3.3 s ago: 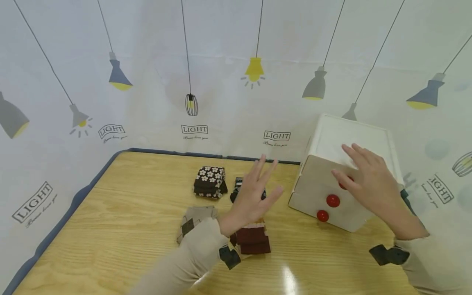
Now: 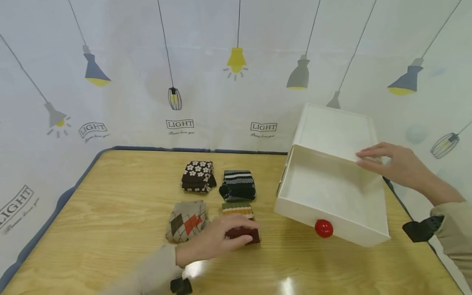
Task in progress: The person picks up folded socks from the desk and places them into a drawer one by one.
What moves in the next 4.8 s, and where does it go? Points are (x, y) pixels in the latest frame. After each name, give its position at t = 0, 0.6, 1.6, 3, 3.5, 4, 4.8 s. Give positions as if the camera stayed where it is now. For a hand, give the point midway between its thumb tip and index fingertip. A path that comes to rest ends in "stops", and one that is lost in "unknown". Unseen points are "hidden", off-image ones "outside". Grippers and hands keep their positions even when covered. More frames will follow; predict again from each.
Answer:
folded beige argyle socks: (187, 222) (187, 222) (188, 224) (272, 175) (336, 181) (352, 197) (353, 203)
left hand: (258, 227) (196, 198) (193, 204) (268, 155) (335, 162) (353, 180) (348, 182)

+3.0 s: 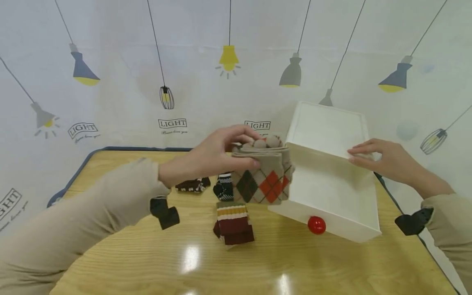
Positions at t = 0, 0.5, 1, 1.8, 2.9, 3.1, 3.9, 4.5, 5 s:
folded beige argyle socks: (263, 174) (327, 178) (343, 194) (344, 199) (340, 199) stops
left hand: (260, 154) (326, 160) (344, 177) (340, 179) (243, 171) (229, 180) (225, 206) (226, 210) (229, 211)

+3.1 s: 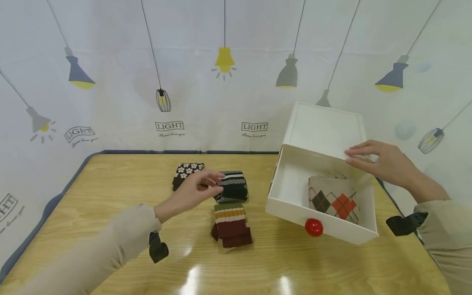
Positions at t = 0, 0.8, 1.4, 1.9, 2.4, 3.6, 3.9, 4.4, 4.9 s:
folded burgundy socks with green and yellow stripes: (232, 226) (232, 226) (231, 227) (234, 232) (233, 233) (303, 165) (315, 171) (312, 181) (309, 181)
left hand: (226, 182) (223, 208) (223, 213) (226, 213) (229, 211) (289, 144) (304, 151) (308, 164) (306, 164)

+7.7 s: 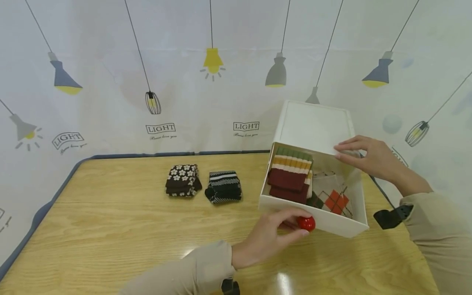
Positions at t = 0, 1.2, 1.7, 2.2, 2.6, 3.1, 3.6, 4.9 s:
white upper drawer with red knob: (311, 213) (313, 179) (312, 166) (312, 163) stops
white middle drawer with red knob: hidden (309, 184) (309, 184) (309, 184) (309, 184) (305, 179) (305, 186) (303, 226)
left hand: (306, 221) (309, 183) (310, 168) (310, 164) (300, 172) (302, 184) (302, 190) (298, 243)

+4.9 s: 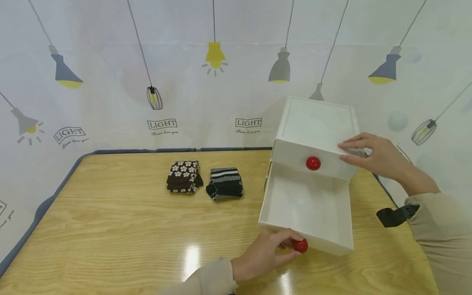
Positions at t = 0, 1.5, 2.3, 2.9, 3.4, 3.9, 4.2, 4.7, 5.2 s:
folded dark brown floral socks: (184, 177) (185, 177) (185, 177) (184, 179) (182, 179) (185, 178) (202, 180) (244, 188) (294, 200)
left hand: (299, 242) (192, 166) (184, 166) (182, 169) (179, 168) (183, 167) (200, 168) (241, 171) (289, 182)

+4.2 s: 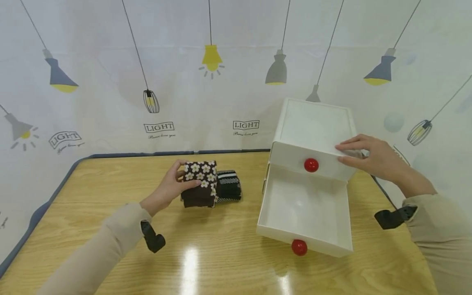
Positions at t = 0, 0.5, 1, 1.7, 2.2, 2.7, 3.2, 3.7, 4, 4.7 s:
folded dark brown floral socks: (200, 184) (243, 191) (293, 202) (319, 199) (326, 213) (320, 216) (315, 216) stops
left hand: (198, 171) (239, 174) (288, 184) (311, 181) (320, 196) (317, 202) (314, 200) (290, 192) (276, 192) (276, 247)

